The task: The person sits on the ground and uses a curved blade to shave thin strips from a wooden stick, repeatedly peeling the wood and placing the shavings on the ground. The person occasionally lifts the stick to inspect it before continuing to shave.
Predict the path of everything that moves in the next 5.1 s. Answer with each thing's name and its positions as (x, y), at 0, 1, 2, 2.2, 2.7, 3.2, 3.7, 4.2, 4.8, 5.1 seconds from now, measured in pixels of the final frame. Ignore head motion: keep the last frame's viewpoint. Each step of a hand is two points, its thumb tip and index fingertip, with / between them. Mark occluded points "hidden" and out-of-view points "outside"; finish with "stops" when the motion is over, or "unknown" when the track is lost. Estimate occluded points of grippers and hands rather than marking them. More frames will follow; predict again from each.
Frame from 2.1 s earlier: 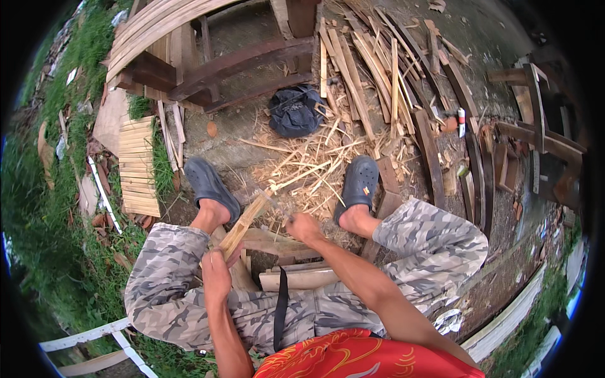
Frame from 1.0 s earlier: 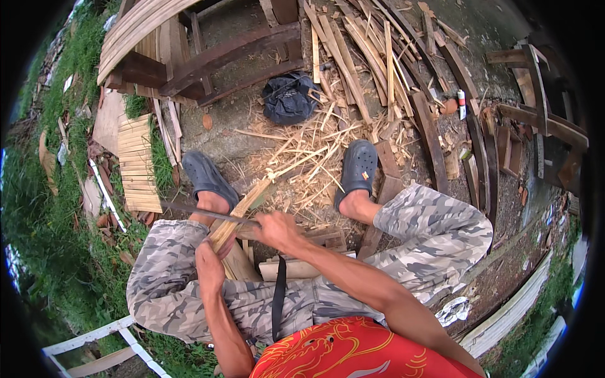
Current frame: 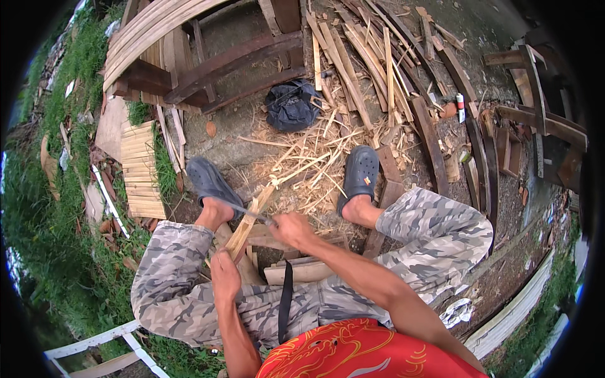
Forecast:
machete with wooden handle: (250, 213) (254, 215) (280, 200) (287, 197) (257, 202) (272, 190) (264, 199) (263, 205) (253, 198) (264, 185)
left hand: (221, 251)/(229, 245) (228, 255)/(233, 247) (215, 251)/(223, 243) (213, 244)/(222, 242) (227, 254)/(232, 247) (238, 263)/(244, 246) (221, 260)/(228, 250) (215, 258)/(225, 247) (217, 246)/(234, 238) (225, 217)/(244, 219)
right hand: (273, 229)/(281, 230) (278, 225)/(284, 224) (293, 218)/(297, 217) (300, 218)/(304, 217) (280, 214)/(285, 212) (282, 207)/(289, 208) (285, 211)/(291, 212) (290, 215)/(295, 214) (282, 208)/(289, 209) (282, 201)/(288, 204)

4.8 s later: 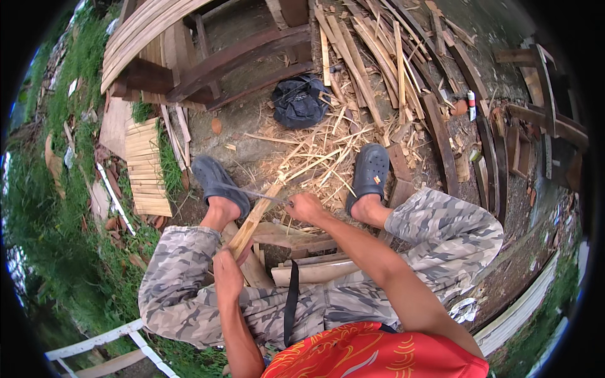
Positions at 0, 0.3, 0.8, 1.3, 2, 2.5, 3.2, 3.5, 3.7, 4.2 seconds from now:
flat bamboo slat: (251, 223) (249, 218) (254, 218) (254, 221) (242, 225) (273, 187) (315, 167) (242, 141) (221, 136) (210, 156)
machete with wooden handle: (260, 196) (272, 182) (287, 187) (293, 191) (299, 168) (363, 96) (431, 18) (222, 120) (211, 216) (208, 164)
left hand: (224, 248)/(241, 239) (231, 218)/(251, 220) (241, 226)/(252, 231) (238, 230)/(252, 232) (205, 269)/(221, 250) (203, 280)/(226, 252) (265, 281)/(286, 277) (239, 252)/(270, 249) (245, 243)/(265, 230) (241, 264)/(251, 246)
right hand: (290, 206)/(297, 207) (290, 200)/(296, 202) (300, 208)/(308, 208) (309, 210)/(318, 210) (306, 192)/(312, 201) (355, 87)/(332, 106) (401, 49)/(379, 65) (323, 148)/(330, 142) (284, 204)/(286, 194) (286, 158)/(287, 155)

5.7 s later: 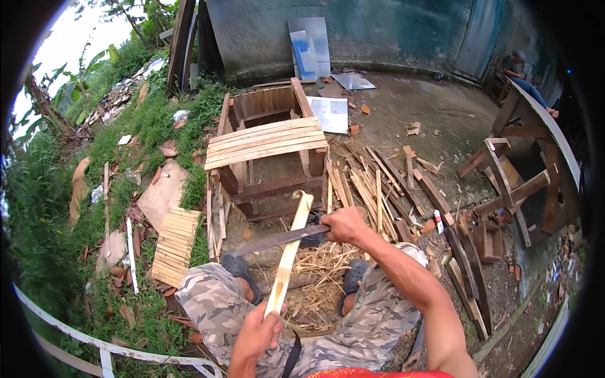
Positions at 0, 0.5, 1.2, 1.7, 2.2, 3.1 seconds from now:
flat bamboo slat: (290, 251) (268, 231) (304, 239) (297, 248) (293, 245) (265, 179)
machete with wooden handle: (288, 236) (323, 159) (338, 150) (333, 150) (330, 157) (315, 158)
left hand: (276, 313)/(285, 310) (274, 300)/(276, 300) (297, 299)/(294, 301) (305, 214)/(295, 212) (302, 216)/(292, 214) (224, 177)/(240, 173)
right hand: (336, 221)/(329, 221) (318, 187)/(318, 200) (319, 174)/(319, 172) (311, 181)/(310, 178) (311, 180)/(310, 185) (314, 184)/(315, 197)

